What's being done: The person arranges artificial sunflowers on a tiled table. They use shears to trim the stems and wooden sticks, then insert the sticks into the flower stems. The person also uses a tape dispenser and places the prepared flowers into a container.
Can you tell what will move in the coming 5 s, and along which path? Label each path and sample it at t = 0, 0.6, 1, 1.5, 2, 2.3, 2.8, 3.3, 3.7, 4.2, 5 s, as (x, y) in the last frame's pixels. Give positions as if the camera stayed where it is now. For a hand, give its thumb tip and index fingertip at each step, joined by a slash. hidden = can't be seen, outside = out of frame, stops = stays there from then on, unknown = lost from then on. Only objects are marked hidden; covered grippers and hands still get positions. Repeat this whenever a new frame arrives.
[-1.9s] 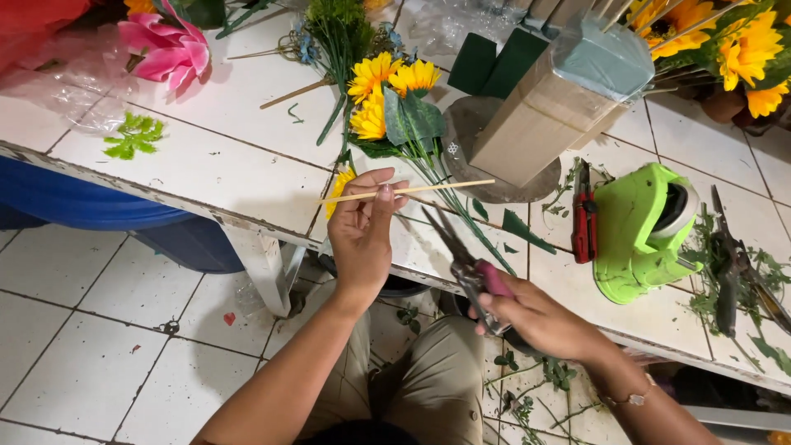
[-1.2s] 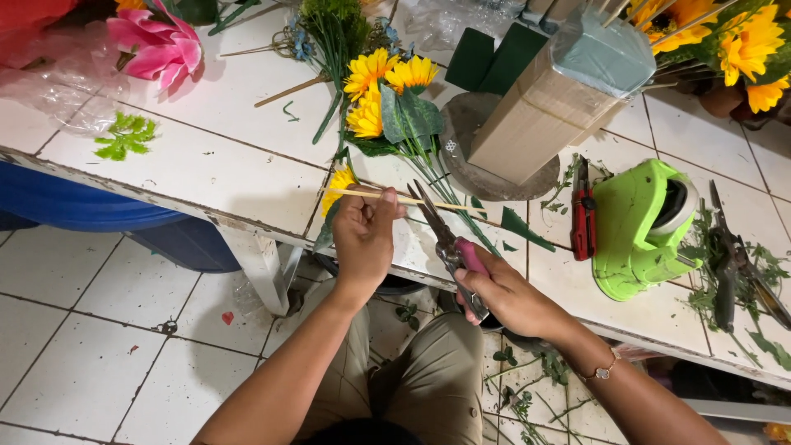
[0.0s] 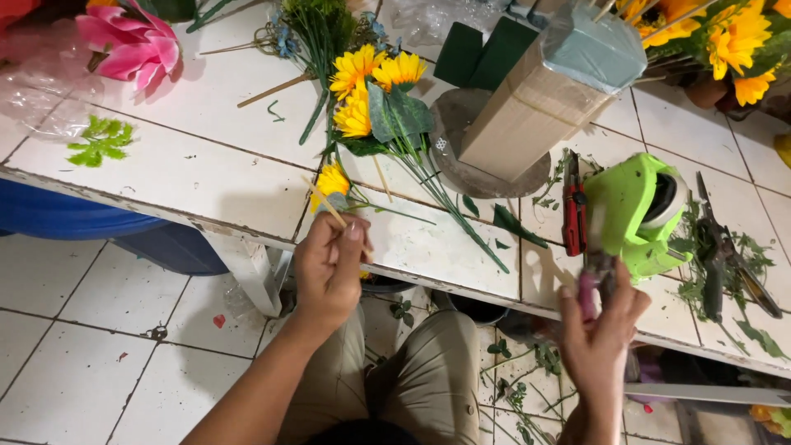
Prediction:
thin wooden stick: (337, 216) (339, 267) (372, 275) (413, 223) (417, 220) (414, 225) (418, 221) (398, 226) (400, 243) (491, 336) (499, 330)
pink-handled pruning shears: (596, 272) (554, 256) stops
red and black utility knife: (573, 205) (573, 205) (573, 205) (573, 205) (573, 205) (573, 240) (606, 226) (649, 208) (610, 286) (546, 309) (548, 323)
left hand: (355, 232)/(365, 240) (352, 290)/(359, 261) (374, 293)/(384, 272) (418, 229)/(421, 211) (413, 231)/(424, 228) (411, 233)/(422, 233) (418, 240)/(425, 237) (398, 245)/(406, 243) (397, 264)/(409, 266) (484, 354)/(487, 352) (495, 344)/(492, 344)
right hand: (568, 293)/(615, 262) (491, 246)/(496, 226) (404, 215)/(402, 210) (447, 196)/(430, 190) (466, 201)/(459, 207) (584, 176)/(583, 174) (574, 182)/(585, 162) (670, 192)/(668, 178) (616, 272)/(628, 249) (511, 311)/(516, 316) (509, 319)/(512, 321)

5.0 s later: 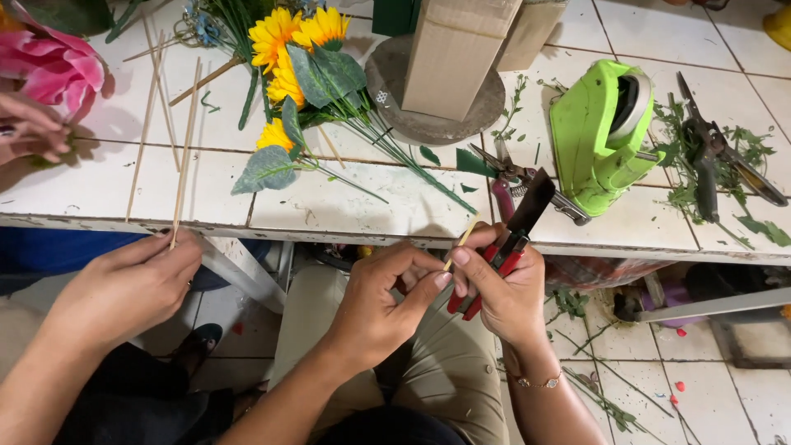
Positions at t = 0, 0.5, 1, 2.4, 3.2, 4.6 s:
thin wooden stick: (450, 262) (450, 261) (387, 254) (453, 306) (449, 327) (431, 332)
red and black utility knife: (506, 247) (502, 264) (539, 319) (538, 253) (486, 304) (509, 278)
left hand: (445, 276)/(443, 277) (445, 276)/(446, 290) (386, 248)/(389, 253) (447, 326)/(453, 307) (452, 325)/(463, 325) (433, 323)/(450, 331)
right hand: (459, 249)/(464, 251) (464, 255)/(465, 260) (499, 328)/(501, 307) (549, 257)/(537, 212) (490, 296)/(471, 259) (464, 284)/(457, 269)

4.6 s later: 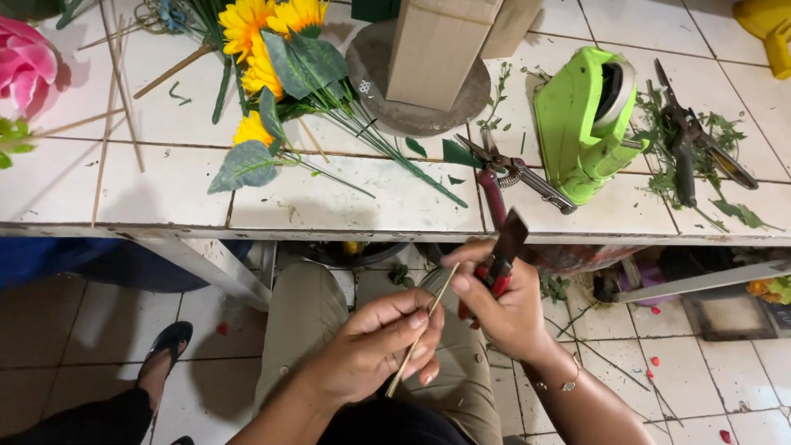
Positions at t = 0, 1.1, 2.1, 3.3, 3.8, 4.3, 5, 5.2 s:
thin wooden stick: (423, 328) (423, 288) (341, 250) (389, 274) (407, 320) (402, 306) (354, 312) (328, 293)
red and black utility knife: (498, 269) (479, 261) (510, 298) (469, 338) (496, 195) (496, 242) (507, 114) (527, 120)
left hand: (424, 319)/(441, 326) (412, 308)/(426, 300) (347, 265)/(357, 251) (389, 283)/(385, 265) (411, 324)/(394, 322) (407, 317)/(379, 315) (357, 321)/(359, 293) (331, 299)/(330, 274)
right hand: (454, 278)/(447, 262) (445, 258)/(447, 270) (465, 302)/(461, 286) (458, 360)/(457, 343) (501, 227)/(492, 224) (489, 258)/(490, 240) (514, 118)/(514, 84) (379, 176)/(372, 155)

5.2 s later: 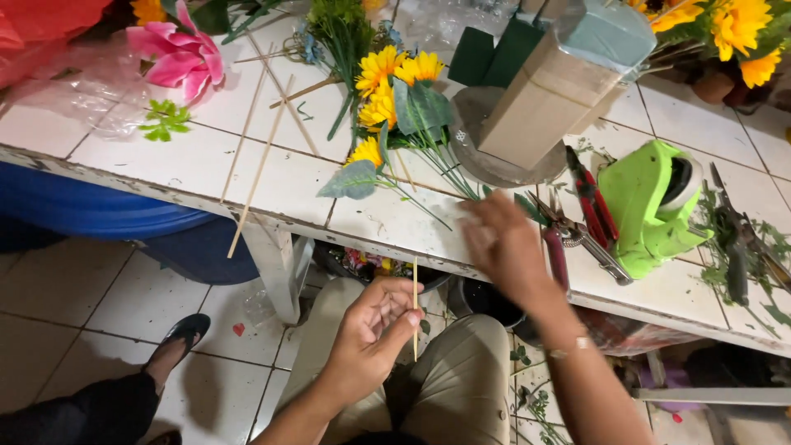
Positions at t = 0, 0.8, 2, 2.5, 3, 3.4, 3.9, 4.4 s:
thin wooden stick: (415, 309) (428, 293) outside outside outside outside (651, 135) (569, 280)
single artificial sunflower with leaves: (365, 172) (474, 161) outside outside outside outside (757, 59) (629, 183)
left hand: (417, 315)/(420, 293) (429, 294)/(437, 272) (681, 7)/(678, 12) (676, 4)/(672, 11) outside (707, 11)/(703, 19) (663, 214)/(653, 212) (568, 297)/(562, 297)
right hand: (468, 218)/(466, 198) (445, 253)/(450, 252) (591, 224)/(586, 219) (587, 227)/(575, 225) (586, 228)/(575, 230) (599, 222)/(588, 223) (596, 249)/(583, 254) (582, 298)/(570, 279)

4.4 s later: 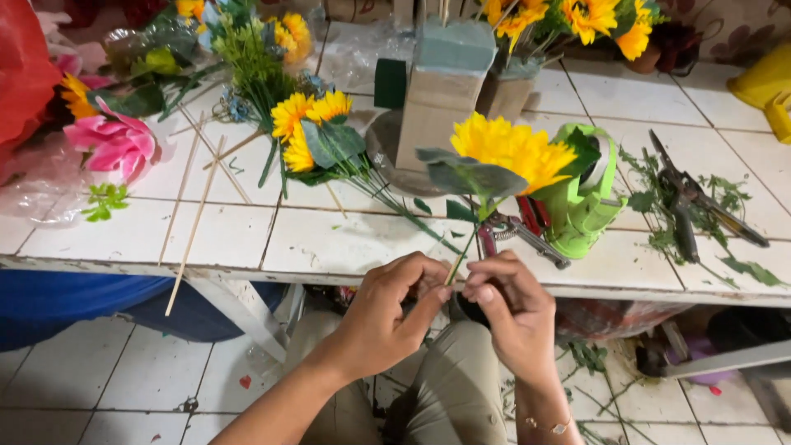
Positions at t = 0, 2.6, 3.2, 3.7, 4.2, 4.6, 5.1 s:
thin wooden stick: (451, 274) (473, 327) (451, 364) (409, 292) (382, 244) stops
single artificial sunflower with leaves: (497, 173) (584, 235) (528, 226) (466, 164) (369, 111) (373, 111) (379, 112)
left hand: (450, 291)/(451, 292) (461, 325)/(472, 302) (461, 345)/(462, 343) (421, 284)/(427, 287) (379, 224)/(386, 221) stops
right hand: (478, 288)/(470, 272) (497, 298)/(497, 292) (475, 314)/(471, 304) (551, 248)/(559, 242) (621, 185)/(616, 191) (613, 239)/(619, 232) (618, 228)/(622, 237)

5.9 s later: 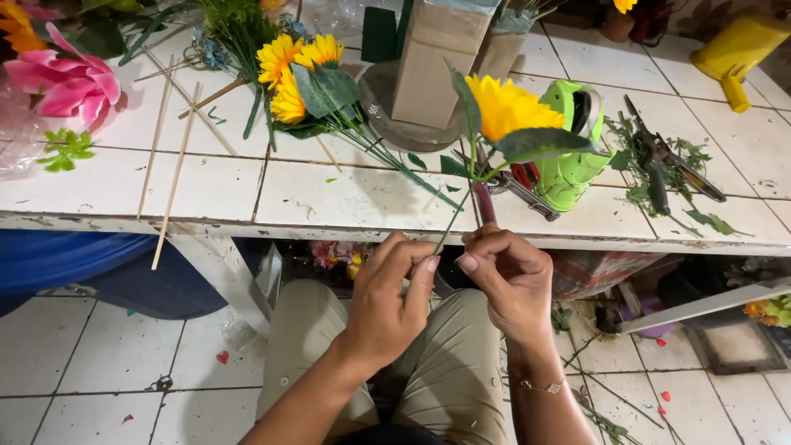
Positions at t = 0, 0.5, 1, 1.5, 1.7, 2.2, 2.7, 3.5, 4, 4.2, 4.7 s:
single artificial sunflower with leaves: (504, 133) (534, 141) (540, 139) (554, 148) (575, 164) (588, 183) (591, 185) (614, 190) (593, 154) (596, 157) (610, 159)
left hand: (429, 259)/(440, 248) (445, 268)/(451, 258) (444, 263)/(449, 261) (446, 277)/(452, 282) (451, 292)/(455, 300) (450, 286)/(461, 285) (453, 293)/(463, 314) (457, 282)/(467, 301) (458, 269)/(468, 285) (461, 264)/(467, 278) (464, 272)/(468, 289)
right hand: (460, 257)/(467, 266) (460, 244)/(474, 257) (469, 239)/(469, 220) (470, 259)/(473, 243) (476, 274)/(476, 247) (475, 269)/(480, 267) (477, 287)/(477, 281) (480, 272)/(474, 270) (479, 266)/(482, 265) stops

